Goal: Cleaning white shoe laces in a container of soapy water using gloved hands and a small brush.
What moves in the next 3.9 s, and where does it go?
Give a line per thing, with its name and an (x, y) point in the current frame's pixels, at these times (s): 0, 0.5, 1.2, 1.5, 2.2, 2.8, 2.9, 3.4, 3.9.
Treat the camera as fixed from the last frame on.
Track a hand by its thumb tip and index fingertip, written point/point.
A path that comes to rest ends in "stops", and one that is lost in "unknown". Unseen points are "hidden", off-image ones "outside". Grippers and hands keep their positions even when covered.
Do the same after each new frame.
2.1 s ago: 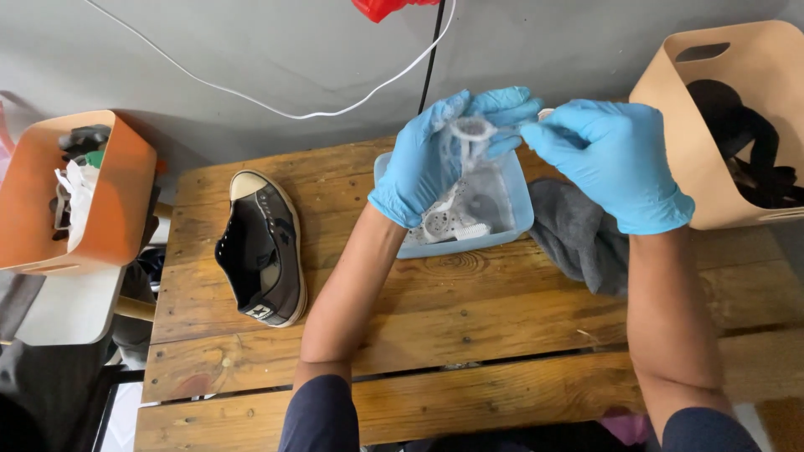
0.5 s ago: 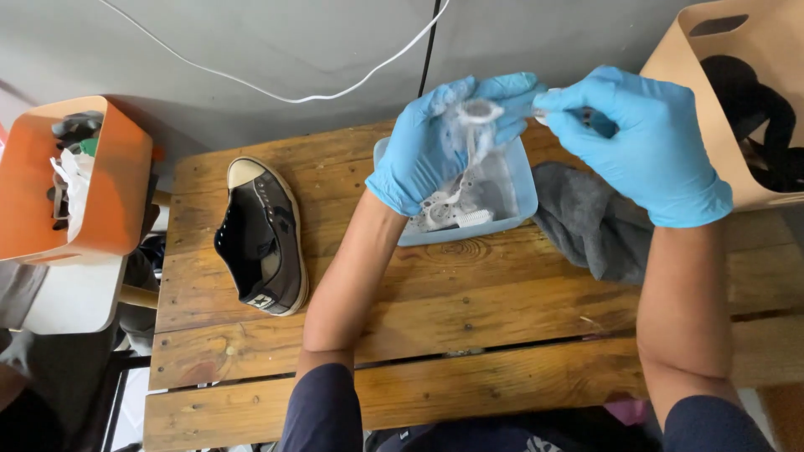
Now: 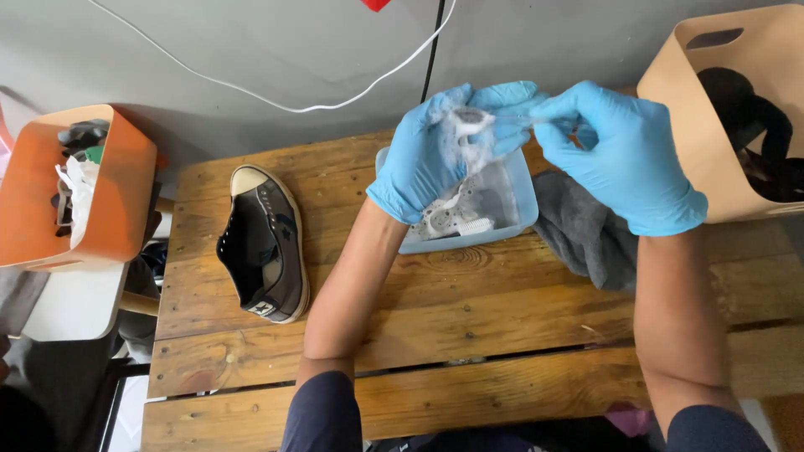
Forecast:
clear-handled toothbrush: (507, 119) (503, 132) (513, 125) (506, 146) (520, 119) (504, 146) (509, 140) (504, 122) (511, 111)
white shoelace: (467, 166) (467, 170) (471, 169) (464, 157) (461, 157) (460, 145) (461, 146) (462, 157) (460, 158)
left hand: (465, 92)/(478, 105) (463, 95)/(524, 96) (470, 92)/(532, 96) (470, 91)/(536, 89) (460, 85)/(527, 85) (461, 86)/(528, 87) (464, 86)/(530, 88) (466, 83)/(531, 88) (466, 92)/(525, 93)
right hand: (552, 119)/(548, 119) (548, 130)/(549, 143) (561, 113)/(557, 133) (544, 126)/(547, 159) (555, 109)/(563, 107) (546, 137)/(545, 154) (549, 118)/(557, 145) (545, 108)/(549, 123) (554, 99)/(564, 114)

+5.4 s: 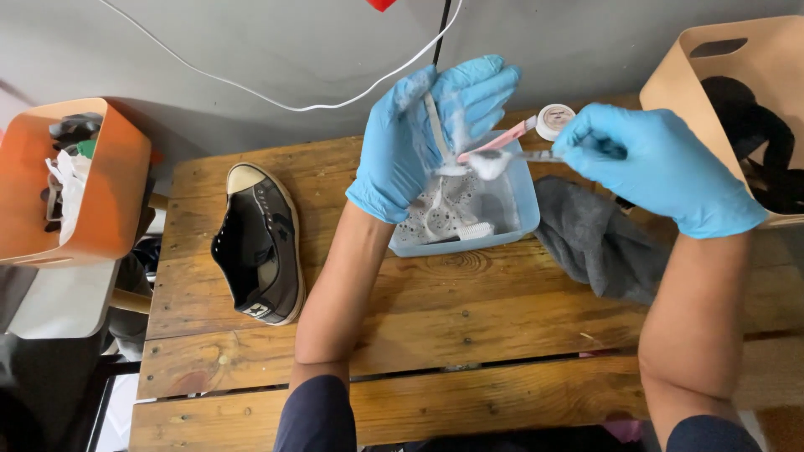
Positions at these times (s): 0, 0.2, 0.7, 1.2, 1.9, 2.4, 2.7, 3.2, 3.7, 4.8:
clear-handled toothbrush: (528, 156) (511, 159) (491, 170) (526, 117) (493, 156) (498, 147) (498, 126) (488, 143) (485, 175) (483, 176)
white shoelace: (443, 153) (444, 153) (440, 152) (462, 164) (459, 173) (461, 173) (457, 175) (452, 164) (453, 194) (445, 201)
left hand: (429, 72)/(494, 65) (429, 72)/(495, 63) (431, 73)/(494, 66) (472, 93)/(531, 98) (469, 93)/(524, 99) (469, 91)/(529, 96) (455, 86)/(512, 90) (441, 78)/(502, 70) (451, 124)/(486, 128) (462, 147)/(494, 170)
right hand: (572, 154)/(573, 159) (535, 159)/(547, 161) (517, 168)/(525, 182) (557, 116)/(567, 118) (528, 143)/(536, 159) (537, 131)/(547, 154) (524, 126)/(541, 130) (512, 150)/(523, 144) (505, 184)/(505, 181) (510, 177)/(508, 178)

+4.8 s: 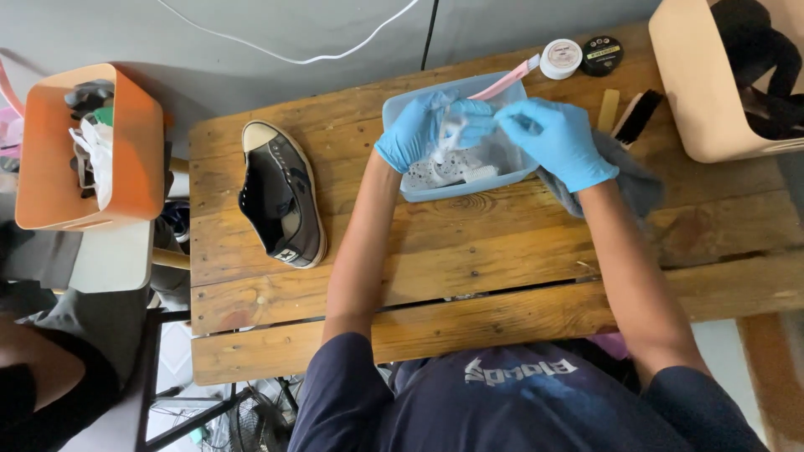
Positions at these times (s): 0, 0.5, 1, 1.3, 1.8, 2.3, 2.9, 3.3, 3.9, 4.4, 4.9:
clear-handled toothbrush: (481, 118) (473, 123) (478, 127) (481, 90) (484, 103) (502, 106) (517, 121) (514, 103) (534, 76) (544, 86) (524, 95)
white shoelace: (446, 144) (441, 135) (436, 124) (445, 124) (449, 140) (463, 148) (477, 130) (476, 138) (479, 119) (502, 102) (487, 101)
left hand: (460, 90)/(490, 111) (454, 87)/(462, 99) (443, 75)/(484, 88) (452, 61)/(495, 74) (446, 85)/(494, 93) (464, 109)/(513, 91) (485, 65)/(535, 76) (479, 61)/(527, 79) (505, 49)/(559, 53) (511, 18)/(584, 14) (486, 41)/(556, 32)
right hand: (506, 117)/(505, 118) (491, 118)/(500, 122) (501, 112)/(507, 117) (516, 77)/(506, 82) (530, 82)/(547, 104) (552, 85)/(561, 98) (545, 109)/(551, 106) (553, 92)/(559, 92) (586, 68)/(587, 71) (594, 78)/(589, 76) (566, 89)/(562, 80)

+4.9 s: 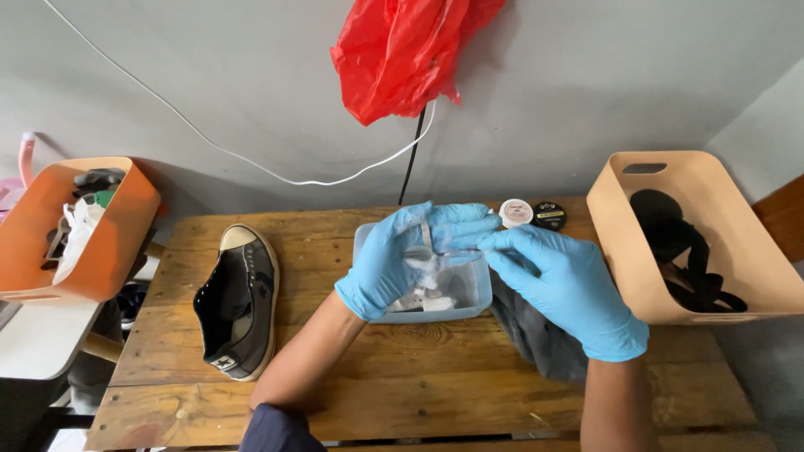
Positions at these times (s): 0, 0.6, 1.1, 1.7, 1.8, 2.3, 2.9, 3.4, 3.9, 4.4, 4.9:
clear-handled toothbrush: (460, 254) (459, 249) (462, 247) (445, 236) (440, 248) (441, 248) (443, 252) (449, 254) (448, 238) (454, 213) (461, 220)
white shoelace: (428, 254) (420, 271) (400, 251) (408, 255) (410, 245) (411, 242) (409, 242) (414, 249) (402, 246) (414, 244) (420, 243)
left hand: (428, 209)/(487, 210) (417, 215)/(468, 207) (397, 197)/(451, 192) (408, 196)/(458, 198) (414, 201)/(466, 200) (412, 198)/(467, 200) (412, 195)/(466, 202) (419, 205)/(475, 207) (405, 191)/(450, 195) (408, 187)/(460, 198) (393, 179)/(472, 196)
right hand: (494, 254)/(491, 247) (491, 243)/(491, 241) (511, 244)/(510, 241) (481, 237)/(477, 228) (475, 247)/(469, 235) (482, 242)/(468, 240) (483, 242)/(471, 239) (489, 234)/(479, 244) (487, 225)/(481, 233) (494, 224)/(493, 226) (460, 241)/(489, 254)

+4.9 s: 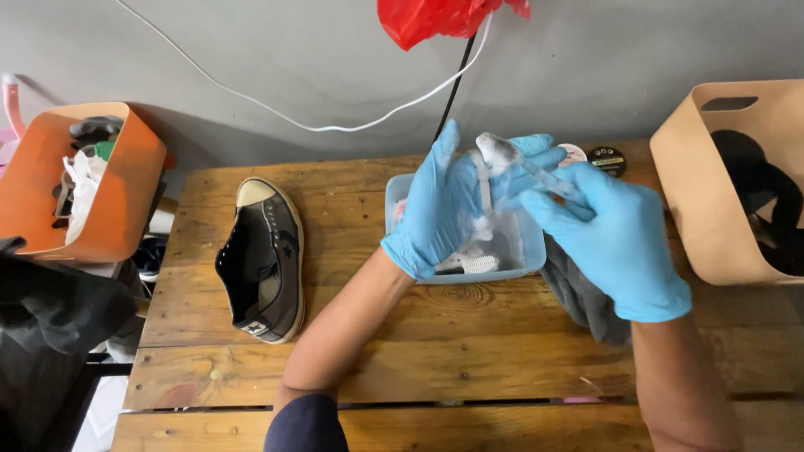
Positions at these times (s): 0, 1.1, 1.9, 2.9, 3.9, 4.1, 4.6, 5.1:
clear-handled toothbrush: (534, 172) (476, 183) (509, 173) (502, 209) (508, 191) (507, 188) (506, 190) (513, 166)
white shoelace: (485, 201) (467, 220) (467, 204) (451, 192) (464, 189) (463, 189) (465, 204) (461, 193)
left hand: (455, 118)/(553, 140) (448, 119)/(508, 111) (468, 146)/(526, 139) (441, 127)/(500, 123) (472, 140)/(528, 143) (472, 146)/(528, 146) (472, 142)/(528, 145) (464, 130)/(523, 133)
right hand: (532, 198)/(568, 214) (492, 204)/(492, 185) (540, 174)/(560, 178) (549, 205)/(555, 230) (546, 179)/(559, 196) (544, 178)/(552, 184) (550, 176)/(549, 187) (547, 173)/(555, 170)

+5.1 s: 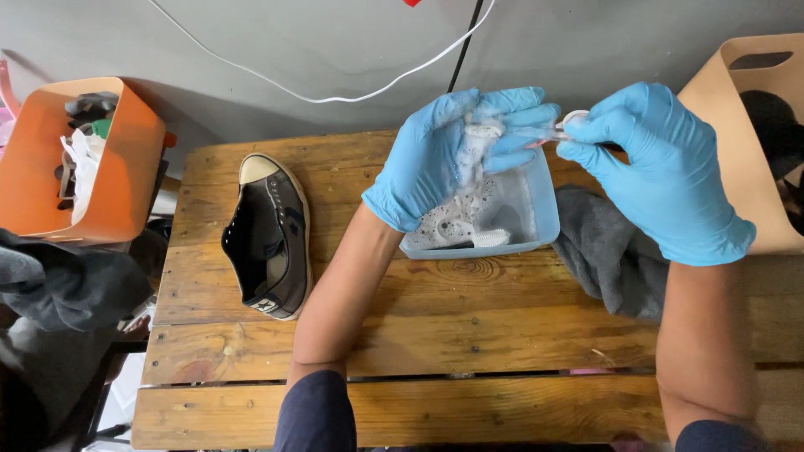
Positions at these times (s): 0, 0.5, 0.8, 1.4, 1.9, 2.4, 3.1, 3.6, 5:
clear-handled toothbrush: (528, 133) (524, 151) (514, 166) (522, 136) (518, 151) (515, 163) (520, 170) (513, 185) (511, 172)
left hand: (476, 93)/(540, 95) (487, 102)/(548, 108) (487, 103)/(547, 105) (485, 96)/(545, 100) (488, 104)/(541, 107) (485, 105)/(545, 108) (471, 93)/(536, 94) (460, 94)/(522, 89) (431, 67)/(501, 50)
right hand: (565, 140)/(574, 135) (568, 134)/(570, 125) (555, 148)/(550, 152) (568, 119)/(563, 124) (561, 132)/(560, 137) (569, 139)/(560, 165) (560, 148)/(558, 160) (562, 159)/(560, 184) (553, 152)/(554, 161)

